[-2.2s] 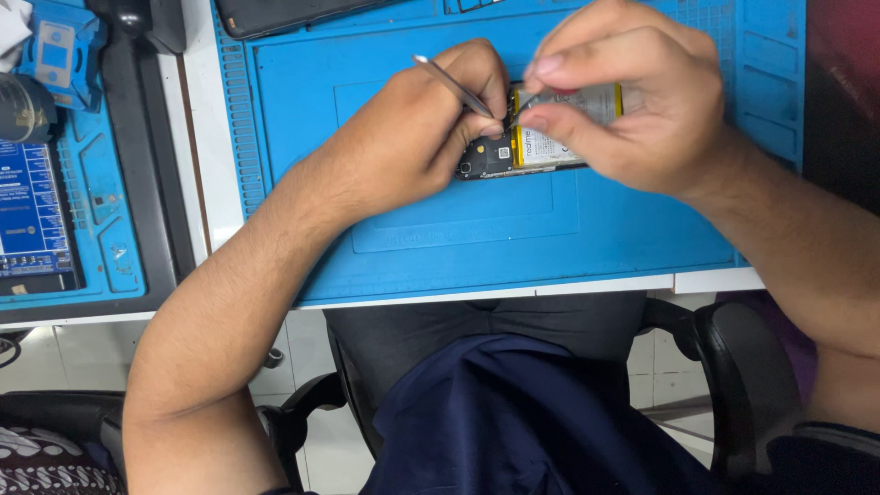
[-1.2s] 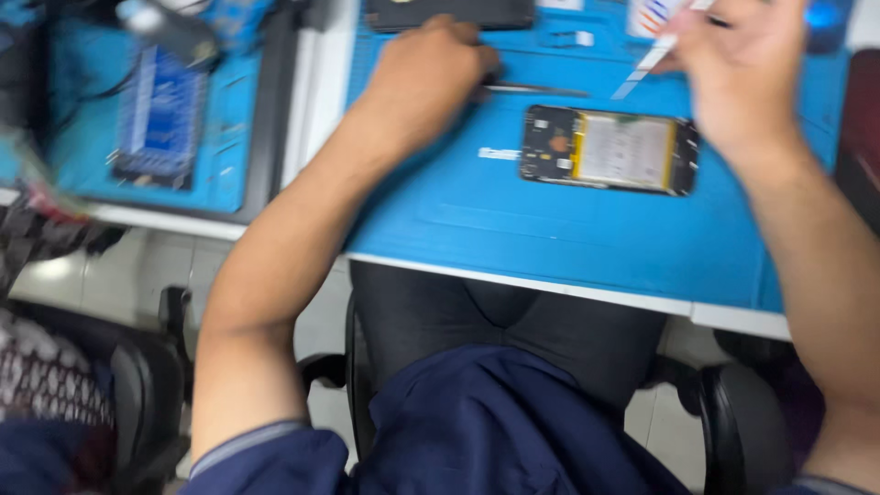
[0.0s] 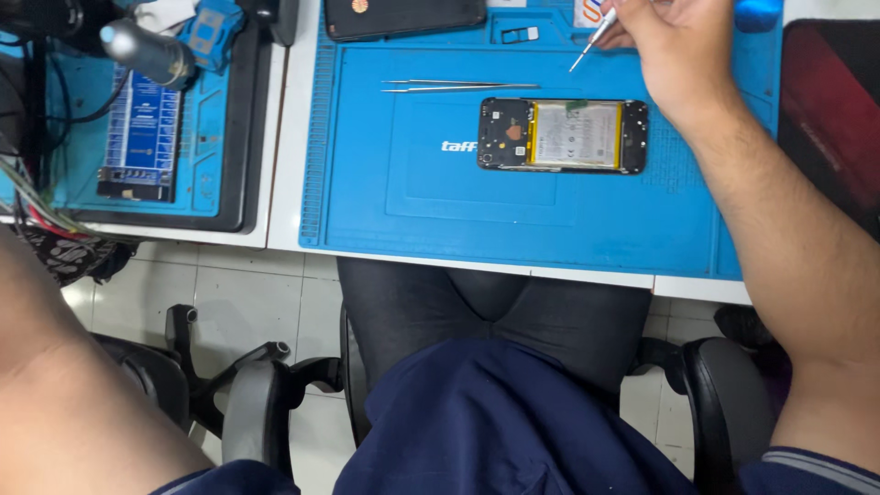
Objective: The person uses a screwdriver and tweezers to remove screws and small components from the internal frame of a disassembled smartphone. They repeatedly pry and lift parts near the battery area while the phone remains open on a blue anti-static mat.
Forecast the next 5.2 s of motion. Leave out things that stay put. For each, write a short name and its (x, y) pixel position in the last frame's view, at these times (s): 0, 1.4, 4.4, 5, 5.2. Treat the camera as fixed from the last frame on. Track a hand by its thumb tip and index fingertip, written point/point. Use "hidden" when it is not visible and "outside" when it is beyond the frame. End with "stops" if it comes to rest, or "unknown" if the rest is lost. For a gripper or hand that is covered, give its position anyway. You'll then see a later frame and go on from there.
red-capped precision screwdriver: (602, 28) hidden hidden (569, 96) (562, 104)
metal tweezers: (459, 85) (459, 85) (477, 84) (480, 60) (481, 61)
left hand: (67, 47)/(58, 41) (524, 91)/(524, 86) (460, 88)/(462, 55) (453, 62)/(460, 52) (454, 64)/(461, 55)

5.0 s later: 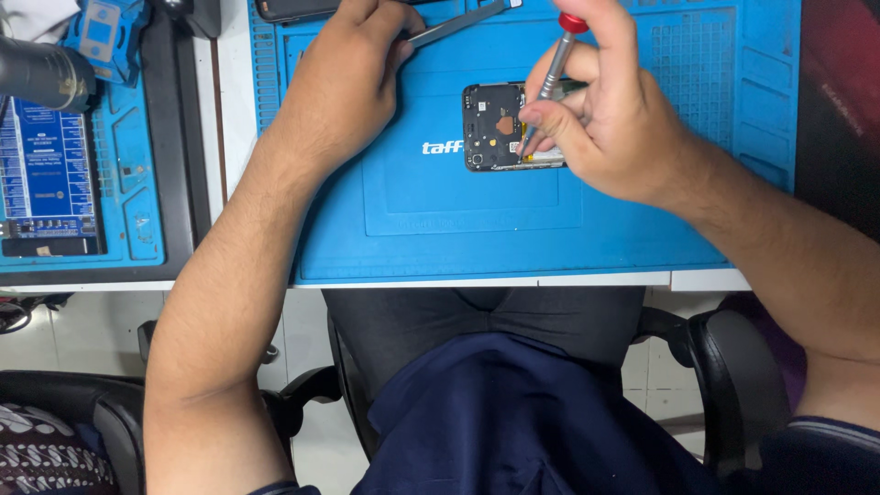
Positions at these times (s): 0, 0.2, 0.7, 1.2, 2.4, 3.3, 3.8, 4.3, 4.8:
red-capped precision screwdriver: (550, 83) (543, 96) (540, 133) (539, 133) (556, 120) (554, 132) (547, 126) (534, 125) (541, 118)
metal tweezers: (437, 32) (438, 33) (437, 38) (434, 38) (434, 34) (433, 35) (434, 34) (433, 35) (413, 8)
left hand: (404, 44)/(412, 29) (406, 46)/(413, 32) (402, 49)/(410, 36) (402, 48)/(409, 36) (404, 47)/(409, 33) (403, 48)/(409, 34) (402, 50)/(409, 34) (402, 51)/(409, 35) (387, 16)/outside
right hand: (534, 107)/(567, 9) (527, 123)/(555, 32) (519, 157)/(550, 117) (553, 128)/(544, 104) (526, 142)/(566, 89) (536, 133)/(565, 110) (524, 147)/(554, 100) (541, 130)/(538, 96) (542, 128)/(547, 86)

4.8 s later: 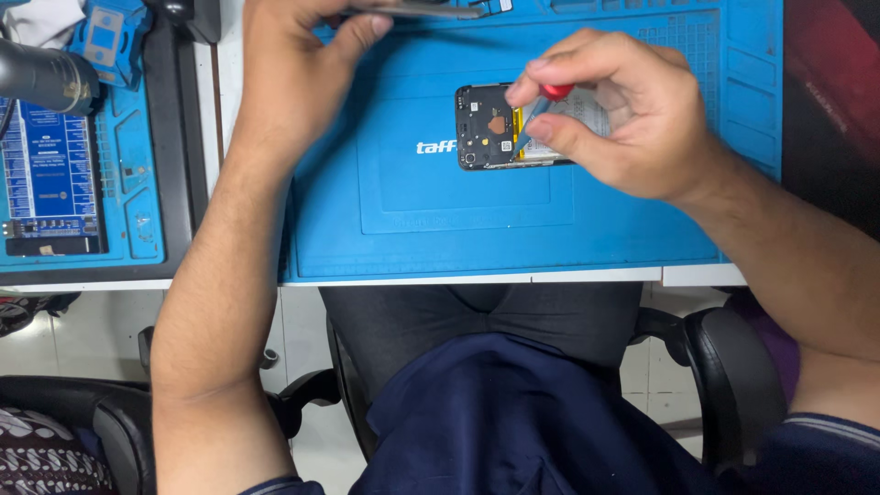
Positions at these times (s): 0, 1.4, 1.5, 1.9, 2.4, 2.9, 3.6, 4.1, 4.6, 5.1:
red-capped precision screwdriver: (535, 115) (521, 127) (518, 117) (535, 97) (535, 101) (531, 105) (520, 130) (528, 124) (532, 123) (535, 126)
metal tweezers: (410, 10) outside outside (419, 112) (407, 123) stops
left hand: (385, 18)/outside outside (388, 19)/(392, 5) (444, 133)/(456, 110) (457, 158)/(473, 145) (454, 155)/(470, 145) (455, 156)/(479, 142) (456, 156)/(479, 141) (462, 153)/(483, 138) (463, 158)/(484, 140)
right hand: (536, 125)/(541, 84) (519, 122)/(510, 91) (507, 144)/(506, 75) (517, 124)/(534, 44) (518, 125)/(537, 48) (515, 132)/(524, 58) (509, 144)/(504, 102) (521, 124)/(516, 94) (538, 112)/(526, 92) (539, 118)/(528, 97)

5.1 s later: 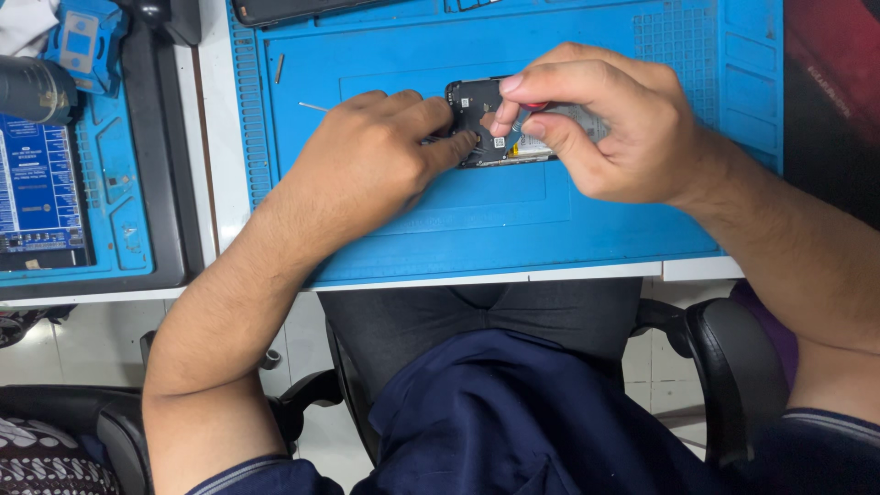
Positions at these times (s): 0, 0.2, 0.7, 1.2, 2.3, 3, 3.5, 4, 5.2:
red-capped precision screwdriver: (520, 122) (519, 130) (527, 135) (530, 128) (528, 120) (538, 127) (527, 111) (562, 66) (626, 12)
metal tweezers: (389, 125) (388, 128) (402, 140) (407, 191) (408, 222) (391, 186) (387, 126) (377, 82) (343, 134)
left hand: (450, 156)/(471, 136) (440, 162)/(467, 140) (448, 177)/(445, 170) (450, 203)/(446, 198) (460, 206)/(460, 181) (449, 190)/(455, 166) (442, 158)/(471, 141) (389, 97)/(396, 69) (246, 51)/(250, 33)
right hand: (525, 113)/(511, 93) (520, 118)/(506, 99) (506, 153)/(513, 113) (520, 139)/(531, 114) (525, 137)/(532, 95) (523, 130)/(534, 99) (524, 129)/(528, 88) (575, 51)/(582, 31) outside

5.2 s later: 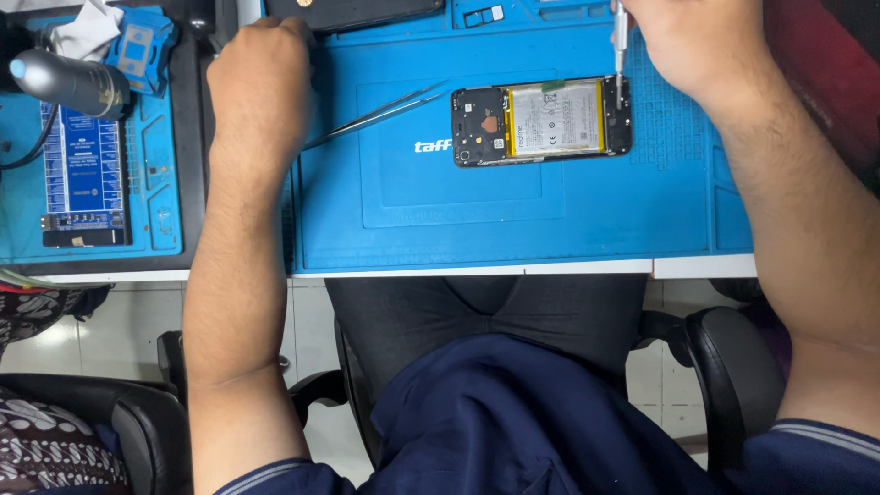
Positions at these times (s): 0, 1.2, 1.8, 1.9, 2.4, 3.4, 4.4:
red-capped precision screwdriver: (620, 39) (542, 85) (551, 63) (555, 61) (544, 73) (580, 15) (539, 27)
left hand: (290, 66)/(296, 52) (462, 69)/(464, 42) (498, 131)/(506, 104) (503, 132)/(510, 111) (503, 124)/(497, 115) (512, 59)/(524, 25) (395, 55)/(387, 27)
right hand: outside/(621, 1) (531, 136)/(525, 118) (532, 108)/(532, 95) (529, 107)/(532, 94) (528, 110)/(528, 98) (542, 55)/(544, 41) (524, 36)/(541, 4)

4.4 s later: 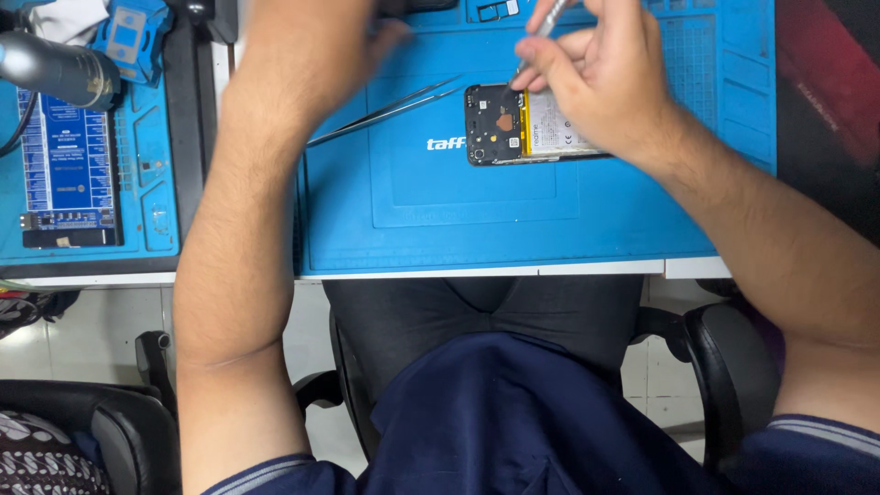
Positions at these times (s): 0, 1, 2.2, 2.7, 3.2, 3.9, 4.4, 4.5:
red-capped precision screwdriver: (542, 33) (492, 28) (487, 44) (498, 34) (487, 40) (491, 41) (492, 33) (489, 29)
left hand: (394, 55)/(387, 27) (402, 83)/(422, 38) (425, 69)/(421, 44) (426, 68)/(422, 44) (425, 68)/(423, 39) (425, 67)/(424, 41) (433, 77)/(431, 56) (436, 85)/(435, 64)
right hand: (527, 41)/(544, 9) (460, 59)/outside (493, 32)/(490, 12) (480, 48)/outside (499, 28)/outside (500, 26)/outside (492, 35)/outside (487, 46)/outside

